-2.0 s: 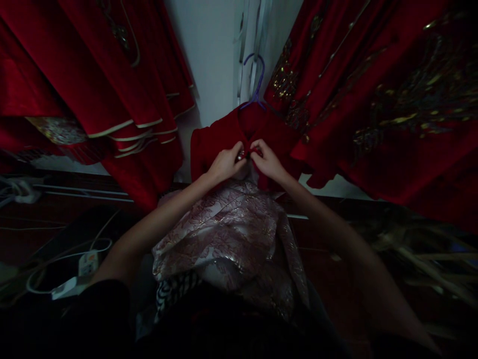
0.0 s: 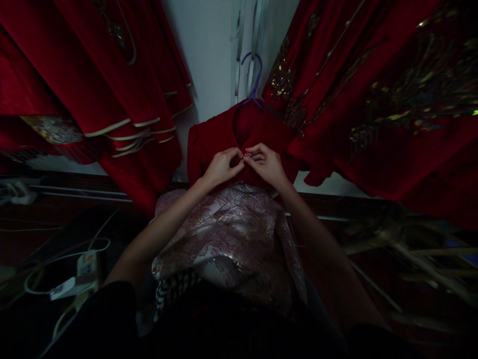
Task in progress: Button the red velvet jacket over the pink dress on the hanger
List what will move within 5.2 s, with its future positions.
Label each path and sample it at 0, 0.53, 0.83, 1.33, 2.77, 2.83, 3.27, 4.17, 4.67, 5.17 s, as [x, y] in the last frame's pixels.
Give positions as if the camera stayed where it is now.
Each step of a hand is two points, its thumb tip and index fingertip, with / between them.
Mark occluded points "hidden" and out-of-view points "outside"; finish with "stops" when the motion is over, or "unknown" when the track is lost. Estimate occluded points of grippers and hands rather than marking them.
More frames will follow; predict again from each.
left hand: [243, 162]/[242, 161] [245, 166]/[246, 163] [246, 173]/[248, 161] [267, 189]/[266, 179] [283, 193]/[287, 187] [283, 193]/[287, 187] [290, 201]/[288, 215] [229, 170]/[226, 165] [221, 171]/[218, 165] [219, 169]/[218, 165]
right hand: [244, 157]/[246, 153] [245, 160]/[249, 152] [245, 163]/[248, 149] [247, 158]/[249, 141] [257, 150]/[261, 147] [257, 150]/[260, 147] [258, 148]/[257, 147] [241, 177]/[250, 170] [234, 174]/[237, 168] [222, 166]/[223, 165]

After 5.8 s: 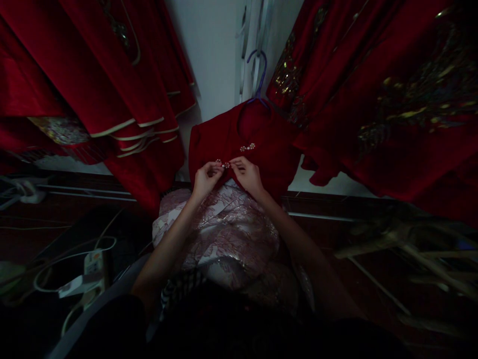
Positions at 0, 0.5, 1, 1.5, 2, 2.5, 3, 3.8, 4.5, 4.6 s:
left hand: [223, 171]/[223, 166] [220, 193]/[218, 177] [221, 192]/[219, 187] [247, 203]/[249, 198] [236, 195]/[230, 188] [238, 194]/[235, 190] [237, 192]/[236, 188] [238, 191]/[237, 187] [238, 195]/[239, 189] [238, 197]/[239, 189]
right hand: [233, 165]/[230, 164] [248, 192]/[250, 187] [247, 195]/[251, 191] [255, 183]/[261, 176] [248, 195]/[249, 188] [242, 193]/[234, 189] [245, 188]/[238, 181] [241, 187]/[237, 183] [239, 191]/[240, 186] [239, 190]/[240, 186]

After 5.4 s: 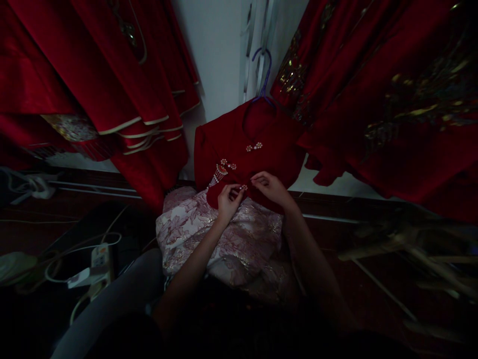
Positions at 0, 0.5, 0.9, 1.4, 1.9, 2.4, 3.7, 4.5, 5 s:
left hand: [244, 190]/[241, 187] [244, 191]/[242, 189] [244, 192]/[241, 190] [230, 167]/[230, 165] [229, 164]/[230, 165] [230, 164]/[231, 163] [254, 151]/[253, 150] [257, 145]/[257, 142] [253, 149]/[258, 148]
right hand: [253, 182]/[253, 180] [250, 187]/[248, 185] [247, 188]/[246, 187] [254, 192]/[252, 189] [254, 193]/[251, 189] [253, 192]/[251, 188] [268, 204]/[263, 200] [267, 193]/[263, 189] [248, 123]/[252, 116]

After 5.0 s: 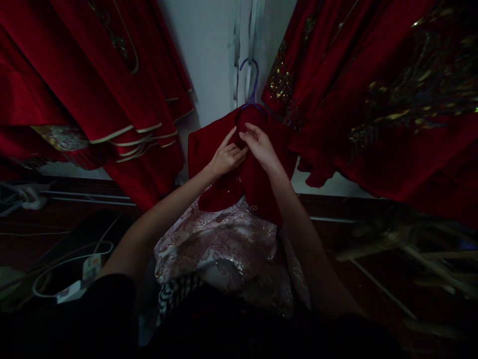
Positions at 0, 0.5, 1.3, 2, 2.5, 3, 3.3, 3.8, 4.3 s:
red velvet jacket: [242, 162] [240, 135] [247, 134] [208, 172] stops
pink brocade dress: [232, 237] [232, 237] [232, 237] [232, 227] [234, 226] [232, 227] [231, 228] [230, 228] [235, 228]
left hand: [245, 154]/[250, 152] [219, 139]/[211, 118] [201, 131]/[201, 132] [211, 130]/[209, 123] [200, 134]/[196, 146] [234, 161]/[231, 158] [245, 172]/[244, 170] [237, 173]/[237, 169] [253, 170]/[250, 170]
right hand: [238, 129]/[242, 122] [257, 131]/[274, 126] [288, 122]/[291, 128] [288, 126]/[289, 137] [305, 128]/[303, 132] [283, 162]/[282, 165] [296, 146]/[293, 147] [320, 146]/[318, 147] [299, 124]/[294, 124]

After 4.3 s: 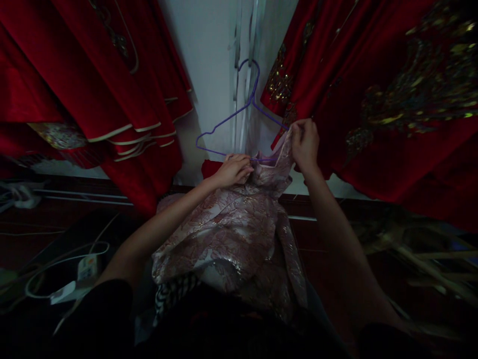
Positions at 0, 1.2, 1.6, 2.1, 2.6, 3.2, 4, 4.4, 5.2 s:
red velvet jacket: [211, 169] [211, 169] [211, 169] [206, 174] [188, 167] [184, 163] [203, 157] [196, 152] [225, 141]
left hand: [251, 170]/[249, 171] [192, 138]/[193, 138] [200, 125]/[203, 125] [207, 192]/[210, 191] [190, 139]/[188, 136] [193, 133]/[189, 128] [226, 113]/[222, 109] [215, 104]/[214, 111] [211, 113]/[207, 112]
right hand: [297, 126]/[292, 126] [294, 125]/[291, 123] [290, 128]/[287, 127] [287, 128]/[287, 130] [285, 129]/[284, 129] [291, 127]/[290, 123] [264, 143]/[273, 148] [245, 153]/[245, 151] [263, 127]/[265, 121]

